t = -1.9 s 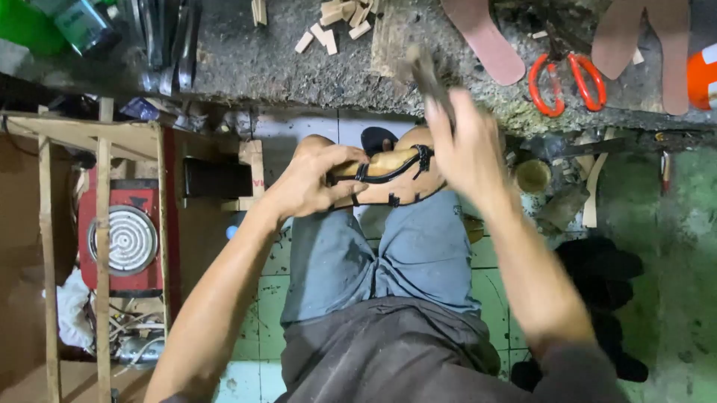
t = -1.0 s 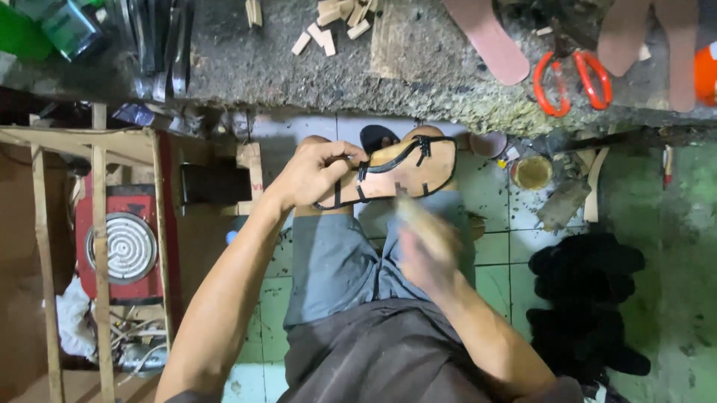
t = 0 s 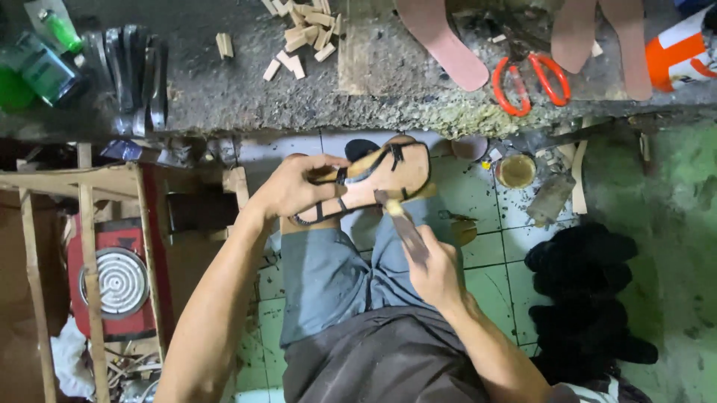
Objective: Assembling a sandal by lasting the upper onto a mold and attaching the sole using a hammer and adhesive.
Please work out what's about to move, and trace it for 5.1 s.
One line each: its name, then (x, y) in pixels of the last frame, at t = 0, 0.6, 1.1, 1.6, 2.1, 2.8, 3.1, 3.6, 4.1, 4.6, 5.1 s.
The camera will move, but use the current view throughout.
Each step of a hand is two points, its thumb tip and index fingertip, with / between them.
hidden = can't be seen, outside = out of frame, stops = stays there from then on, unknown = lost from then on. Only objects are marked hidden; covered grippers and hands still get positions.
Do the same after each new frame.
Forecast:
black-strapped sandal on wooden last: (361, 184) (359, 197) (336, 217) (343, 216) (338, 225) (399, 275) (403, 282) (360, 235) (356, 194) (363, 218) (319, 209)
wooden-handled hammer: (409, 236) (418, 80) (432, 79) stops
pink sole cutout: (438, 36) (438, 36) (438, 36) (438, 36) (438, 36) outside (451, 71) (517, 231) (423, 305) (520, 6) outside
left hand: (340, 192)/(348, 162) (388, 229)/(406, 166) (292, 219)/(304, 162) (305, 185)/(338, 159) (320, 219)/(362, 201) (381, 272)/(402, 276) (386, 269)/(393, 254) (352, 237)/(368, 225) (361, 225)/(359, 166) (350, 238)/(376, 199) (299, 203)/(321, 189)
right hand: (406, 249)/(410, 248) (403, 97)/(423, 91) (379, 291)/(370, 246) (366, 262)/(383, 226) (383, 299)/(383, 248) (487, 37)/(478, 40) (486, 139)/(480, 114) (559, 261)/(600, 229) (436, 318)/(419, 313) (498, 89)/(524, 25) (378, 255)/(362, 238)

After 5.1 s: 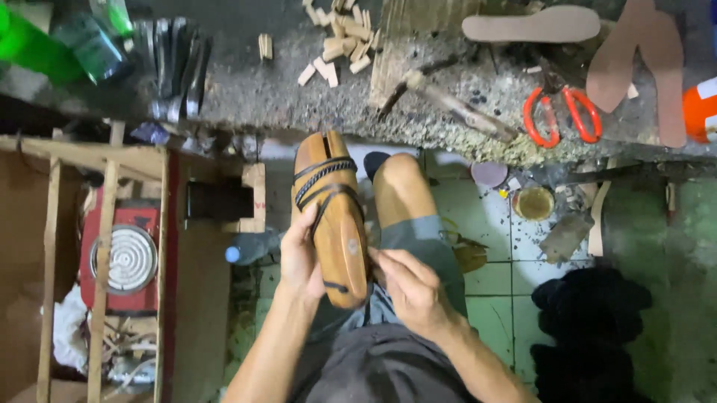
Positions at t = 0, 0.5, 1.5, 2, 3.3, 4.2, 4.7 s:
black-strapped sandal on wooden last: (334, 218) (338, 236) (369, 192) (358, 241) (361, 244) (360, 248) (362, 249)
dark metal shank strip: hidden hidden hidden hidden hidden (120, 24) (191, 24)
left hand: (316, 210)/(338, 199) (314, 216)/(354, 212) (362, 239)/(352, 193) (211, 89)/(210, 83) (143, 23)/(131, 24) (92, 25)/(62, 41) (171, 24)/(180, 39)
right hand: (386, 271)/(373, 253) (394, 303)/(398, 312) (406, 318)/(416, 320) (386, 226)/(384, 220) (390, 230)/(385, 221) stops

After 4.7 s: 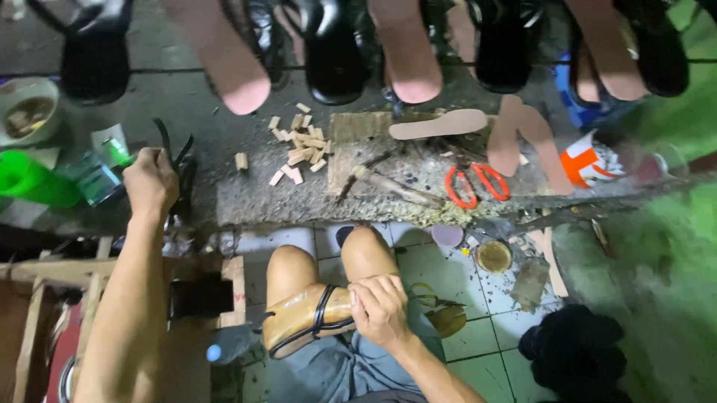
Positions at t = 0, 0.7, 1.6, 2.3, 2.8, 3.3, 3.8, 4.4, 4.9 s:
black-strapped sandal on wooden last: (333, 313) (335, 307) (329, 309) (329, 312) (335, 285) (339, 282) (342, 280) stops
wooden-handled hammer: (395, 188) (395, 188) (395, 188) (395, 188) (395, 188) (395, 188) (395, 188) (387, 181) (367, 304)
dark metal shank strip: hidden hidden (117, 184) (365, 314) (333, 283) (329, 289) (336, 287) stops
dark metal shank strip: (179, 151) hidden (162, 174) stops
left hand: (162, 153)/(169, 163) (165, 172)/(165, 169) (110, 170)/(118, 180) (290, 355)/(284, 322) (265, 288)/(286, 272) (302, 285)/(284, 268) (302, 281)/(281, 269) (299, 284)/(272, 274) (303, 280)/(272, 273)
right hand: (354, 293)/(350, 289) (358, 291)/(353, 287) (349, 292)/(347, 289) (365, 330)/(360, 301) (341, 284)/(337, 273) (335, 293)/(328, 273) (361, 292)/(365, 281) (375, 181)/(391, 180) (374, 327)/(388, 326)

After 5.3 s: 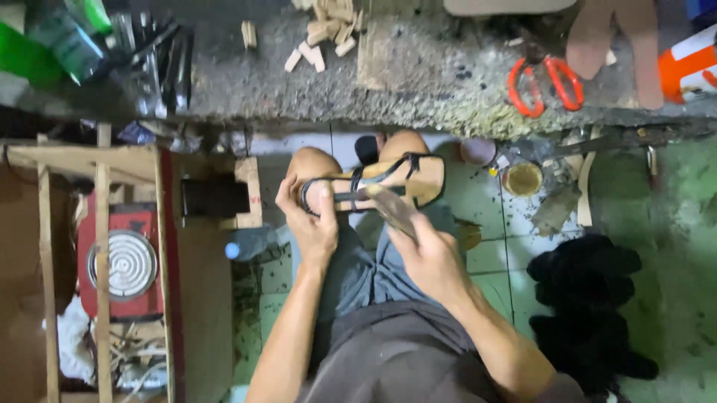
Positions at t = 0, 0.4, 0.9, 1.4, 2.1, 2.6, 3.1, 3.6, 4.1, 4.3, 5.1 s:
black-strapped sandal on wooden last: (372, 185) (372, 186) (366, 187) (371, 193) (373, 194) (370, 196) (366, 196) (364, 197) (364, 205) (367, 208) (366, 214)
wooden-handled hammer: (399, 215) (433, 220) (497, 285) (391, 240) (420, 263) (413, 72) (437, 71) stops
dark metal shank strip: (361, 195) (364, 194) (362, 194) (363, 201) (360, 198) (361, 202) (359, 201) (355, 203) (358, 218) (361, 224) hidden
small tan filler piece: hidden hidden hidden hidden hidden hidden hidden (320, 61) (336, 75) (342, 88) (386, 205)
left hand: (326, 189)/(290, 176) (326, 186)/(290, 175) (322, 187)/(283, 177) (325, 197)/(287, 187) (336, 199)/(290, 190) (320, 202)/(295, 194) (315, 201)/(295, 189) (312, 203)/(291, 191) (318, 218)/(299, 206) (323, 230)/(312, 213) (384, 212)/(385, 205)
right hand: (399, 237)/(406, 230) (419, 236)/(434, 260) (441, 248)/(435, 266) (381, 247)/(396, 246) (378, 259)/(389, 247) (399, 88)/(422, 84) (341, 38)/(332, 9) (324, 51)/(311, 39) (335, 68)/(325, 68) (343, 85)/(335, 78) (485, 130)/(488, 126)

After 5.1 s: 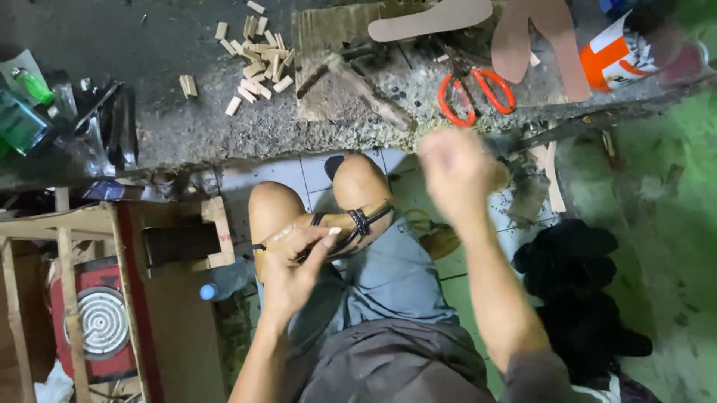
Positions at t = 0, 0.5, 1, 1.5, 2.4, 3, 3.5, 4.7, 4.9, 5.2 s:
black-strapped sandal on wooden last: (326, 237) (326, 237) (326, 237) (326, 237) (326, 237) (325, 223) (329, 216) (325, 221) (330, 215) (329, 225)
dark metal shank strip: hidden hidden hidden hidden (285, 273) (310, 235) (307, 230) (309, 232) (315, 228) (307, 244)
orange-handled scissors: (468, 78) (469, 79) (389, 260) (387, 261) (454, 91) stops
small tan filler piece: (334, 232) (325, 210) (353, 202) (356, 202) (343, 258) (342, 206) (322, 236) hidden hidden (332, 251)
left hand: (334, 239)/(334, 231) (319, 213)/(321, 208) (344, 203)/(345, 198) (350, 203)/(351, 201) (333, 269)/(340, 259) (277, 241)/(254, 222) (302, 238)/(258, 208) (330, 241)/(266, 207) (334, 234)/(274, 210) (320, 253)/(274, 236)
right hand: (415, 147)/(417, 143) (460, 104)/(469, 78) (380, 267)/(367, 249) (372, 277)/(369, 241) (353, 245)/(346, 228) (346, 208)/(344, 205) (327, 231)/(329, 231) (388, 190)/(384, 192) (447, 112)/(454, 109) (456, 101)/(466, 86)

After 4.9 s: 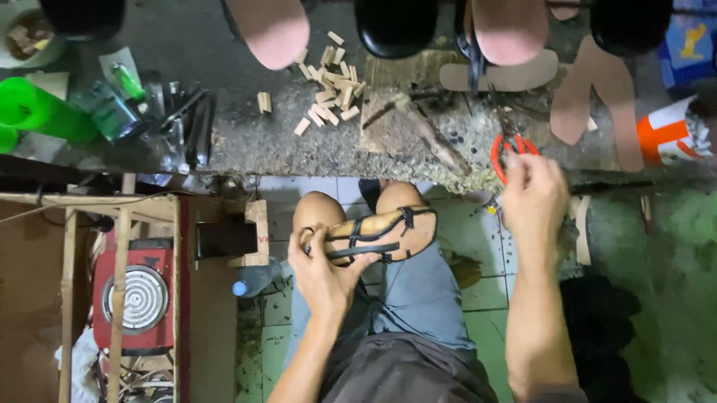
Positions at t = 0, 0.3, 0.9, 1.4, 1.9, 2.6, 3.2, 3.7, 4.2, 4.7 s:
black-strapped sandal on wooden last: (369, 236) (367, 246) (358, 251) (358, 251) (358, 251) (358, 251) (358, 251) (360, 232) (364, 232) (365, 229)
dark metal shank strip: (360, 251) (352, 266) hidden hidden hidden hidden (335, 272) (350, 244) stops
orange-handled scissors: (511, 141) (513, 141) (493, 245) (442, 248) (424, 262) (470, 224) (506, 142) stops
small tan filler piece: hidden (366, 271) (356, 272) (356, 272) (356, 272) (356, 272) (356, 272) (356, 249) (357, 250) (361, 249)
small tan filler piece: hidden hidden hidden (356, 102) (402, 194) (394, 205) (369, 303) (365, 231) (356, 240) (363, 236)
left hand: (374, 258)/(324, 228) (360, 275)/(321, 252) (304, 50)/(300, 68) (348, 95)/(348, 104) (399, 193)/(399, 191) (394, 201)/(394, 202) (366, 305)/(363, 292) (328, 243)/(327, 227) (342, 240)/(335, 228) (351, 237)/(336, 226)
right hand: (503, 164)/(509, 162) (511, 154)/(522, 140) (472, 245)/(477, 226) (428, 250)/(419, 235) (405, 270)/(409, 245) (441, 218)/(456, 212) (375, 299)/(367, 301) (374, 231)/(375, 228) (364, 237)/(365, 236) (367, 236)/(384, 234)

